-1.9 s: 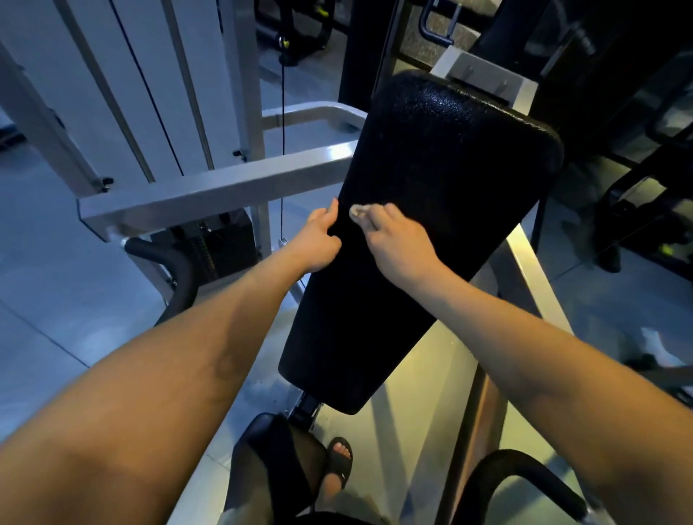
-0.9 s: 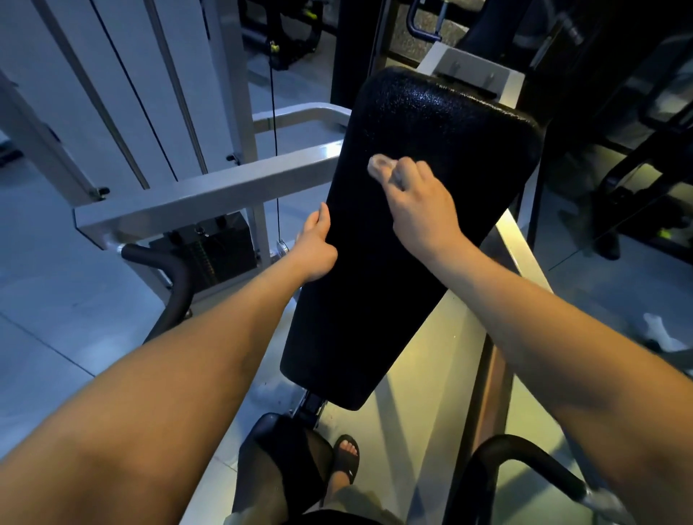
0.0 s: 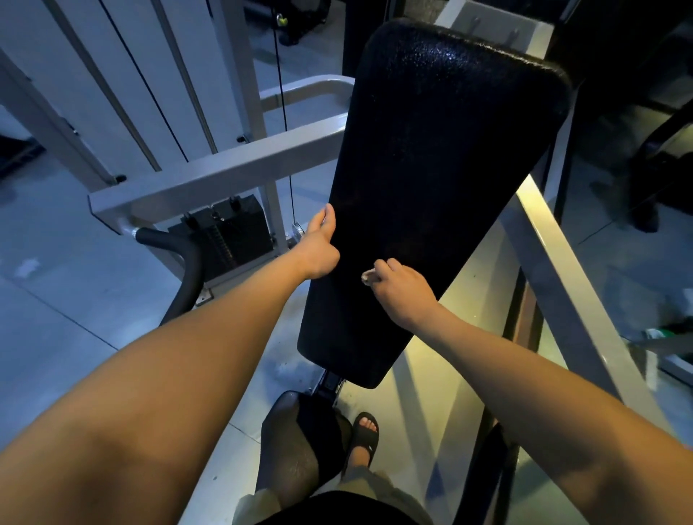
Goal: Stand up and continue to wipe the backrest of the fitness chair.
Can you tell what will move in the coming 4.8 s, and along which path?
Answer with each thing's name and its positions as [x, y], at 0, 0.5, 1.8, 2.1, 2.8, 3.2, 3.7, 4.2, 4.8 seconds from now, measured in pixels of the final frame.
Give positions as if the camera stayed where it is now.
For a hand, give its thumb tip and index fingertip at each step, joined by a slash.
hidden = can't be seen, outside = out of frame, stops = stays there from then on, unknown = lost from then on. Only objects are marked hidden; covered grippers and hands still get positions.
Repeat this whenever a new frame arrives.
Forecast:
small crumpled white cleaning wipe: [369, 277] [398, 135] [390, 6] [363, 27] [361, 122] [309, 19] [369, 18] [375, 16] [358, 48]
left hand: [322, 256]/[326, 203] [333, 184]/[330, 150] [384, 143]/[348, 129] [350, 166]/[339, 133] [351, 106]/[350, 93] [316, 19]/[314, 21] [364, 20]/[371, 11] [368, 28]/[377, 13] [355, 59]/[360, 44]
right hand: [379, 292]/[380, 286] [423, 153]/[412, 139] [419, 38]/outside [376, 71]/[366, 37] [355, 127]/[360, 116] [414, 34]/[434, 25] [416, 42]/[434, 35] [413, 39]/[434, 31] [411, 39]/[432, 31]

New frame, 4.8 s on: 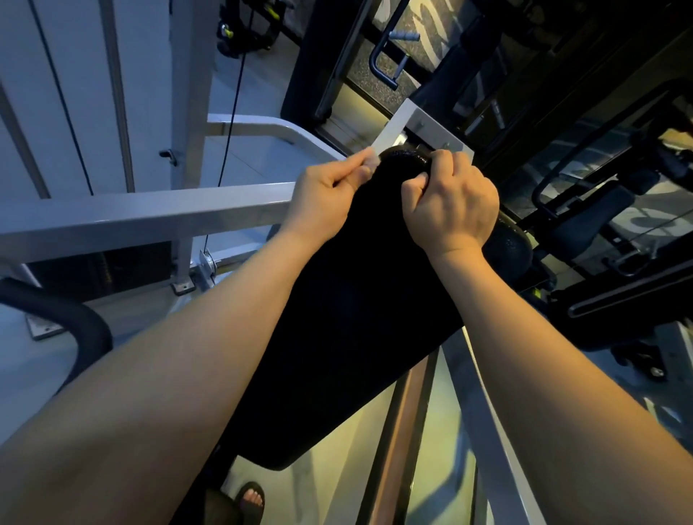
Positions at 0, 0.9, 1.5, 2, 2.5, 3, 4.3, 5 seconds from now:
small crumpled white cleaning wipe: [371, 162] [326, 223] [363, 164] [334, 209] [326, 214] [294, 265] [316, 246] [358, 225]
left hand: [368, 173]/[373, 157] [328, 230]/[331, 219] [349, 175]/[359, 162] [330, 213]/[337, 197] [323, 230]/[333, 214] [282, 279]/[292, 268] [312, 242]/[307, 255] [352, 236]/[356, 241]
right hand: [422, 174]/[437, 169] [422, 159]/[438, 167] [398, 164]/[426, 153] [399, 164]/[428, 152] [398, 164]/[426, 155] [398, 164]/[427, 154] [408, 167]/[433, 159] [470, 279]/[478, 251]

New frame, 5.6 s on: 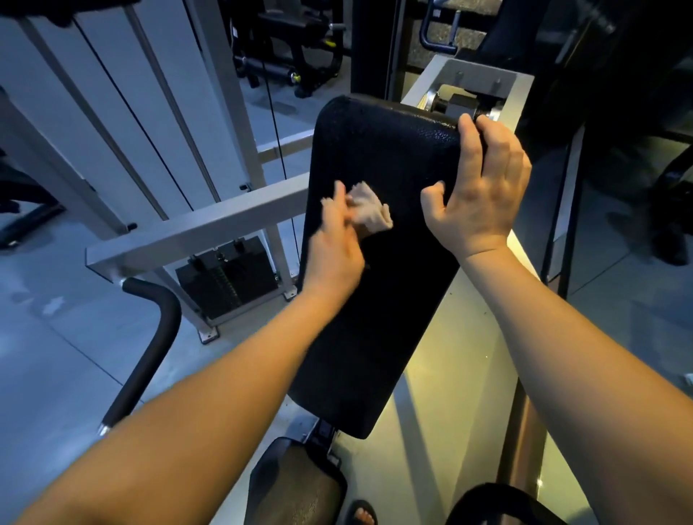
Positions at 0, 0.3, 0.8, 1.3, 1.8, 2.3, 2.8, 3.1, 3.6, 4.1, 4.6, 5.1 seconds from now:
small crumpled white cleaning wipe: [367, 208] [293, 158] [366, 271] [367, 288] [354, 292] [318, 88] [374, 92] [423, 106] [394, 95] [440, 109] [415, 130] [359, 117]
left hand: [347, 223]/[342, 191] [270, 162]/[270, 163] [368, 281]/[378, 284] [363, 312]/[378, 302] [364, 307]/[366, 308] [316, 108]/[316, 103] [354, 101]/[368, 94] [405, 111]/[418, 107] [372, 108]/[385, 103] [419, 113]/[428, 114] [396, 135]/[419, 95] [336, 170]/[316, 91]
right hand: [442, 175]/[477, 118] [440, 175]/[477, 118] [439, 178]/[479, 119] [435, 190]/[471, 129] [436, 189]/[469, 130] [433, 190]/[467, 131] [435, 188]/[465, 129] [436, 189]/[466, 130] [437, 188]/[466, 131] [436, 190]/[465, 133] [441, 161]/[462, 136] [358, 110]/[394, 89]

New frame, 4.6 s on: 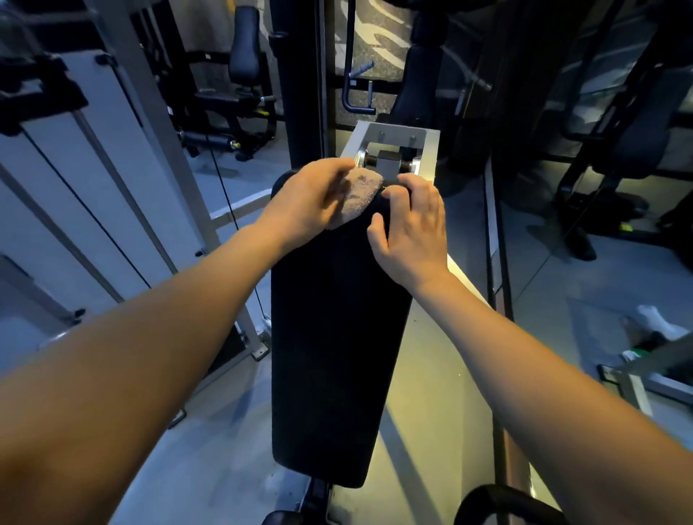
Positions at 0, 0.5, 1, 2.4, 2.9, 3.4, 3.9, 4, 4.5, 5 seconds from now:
small crumpled white cleaning wipe: [355, 194] [308, 187] [301, 186] [383, 185] [419, 274] [344, 210] [303, 261] [308, 238] [282, 315] [199, 374]
left hand: [340, 199]/[353, 168] [294, 230]/[267, 170] [288, 228]/[266, 168] [356, 254]/[319, 180] [357, 264]/[315, 184] [262, 294]/[263, 273] [251, 321]/[262, 280] [259, 318]/[269, 270] [213, 340]/[224, 336] [181, 395]/[190, 368]
right hand: [379, 214]/[392, 193] [306, 183]/[332, 162] [317, 195]/[319, 182] [399, 193]/[395, 187] [424, 283]/[411, 290] [355, 221]/[354, 186] [312, 273]/[306, 260] [318, 248]/[314, 230] [287, 322]/[277, 322] [209, 365]/[199, 356]

